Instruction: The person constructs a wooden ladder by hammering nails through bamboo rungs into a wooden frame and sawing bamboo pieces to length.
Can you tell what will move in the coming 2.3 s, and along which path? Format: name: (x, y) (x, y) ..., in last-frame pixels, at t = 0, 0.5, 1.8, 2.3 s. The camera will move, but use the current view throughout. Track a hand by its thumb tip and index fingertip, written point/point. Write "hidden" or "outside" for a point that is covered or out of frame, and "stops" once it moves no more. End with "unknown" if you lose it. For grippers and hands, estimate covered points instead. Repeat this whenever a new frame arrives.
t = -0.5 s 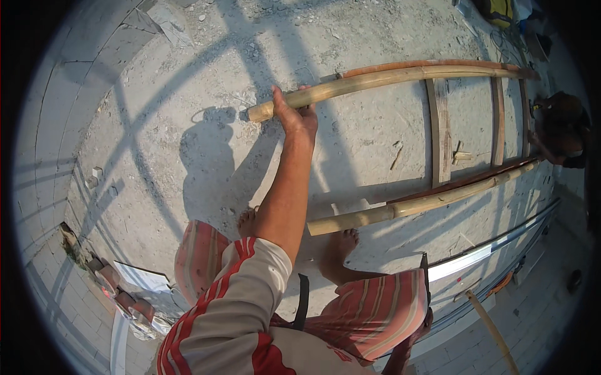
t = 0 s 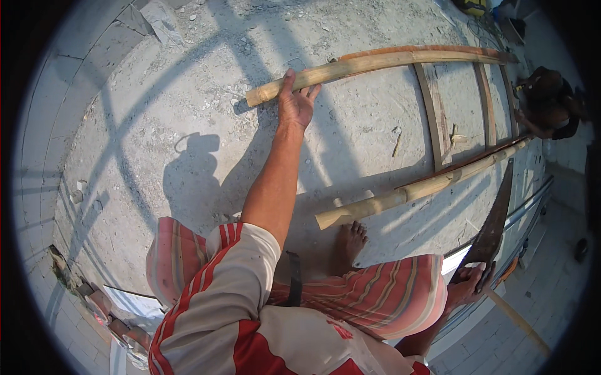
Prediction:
long yellow bamboo pole: (390, 60) (393, 66) (388, 50) (399, 44)
dark hand saw: (491, 230) (464, 214) (421, 216) (420, 214)
left hand: (290, 72)/(292, 72) (277, 68)/(285, 71) (287, 62)/(295, 62) (285, 66)/(294, 64)
right hand: (482, 263)/(490, 259) (453, 249)/(463, 243) (381, 243)/(394, 228) (380, 243)/(393, 230)

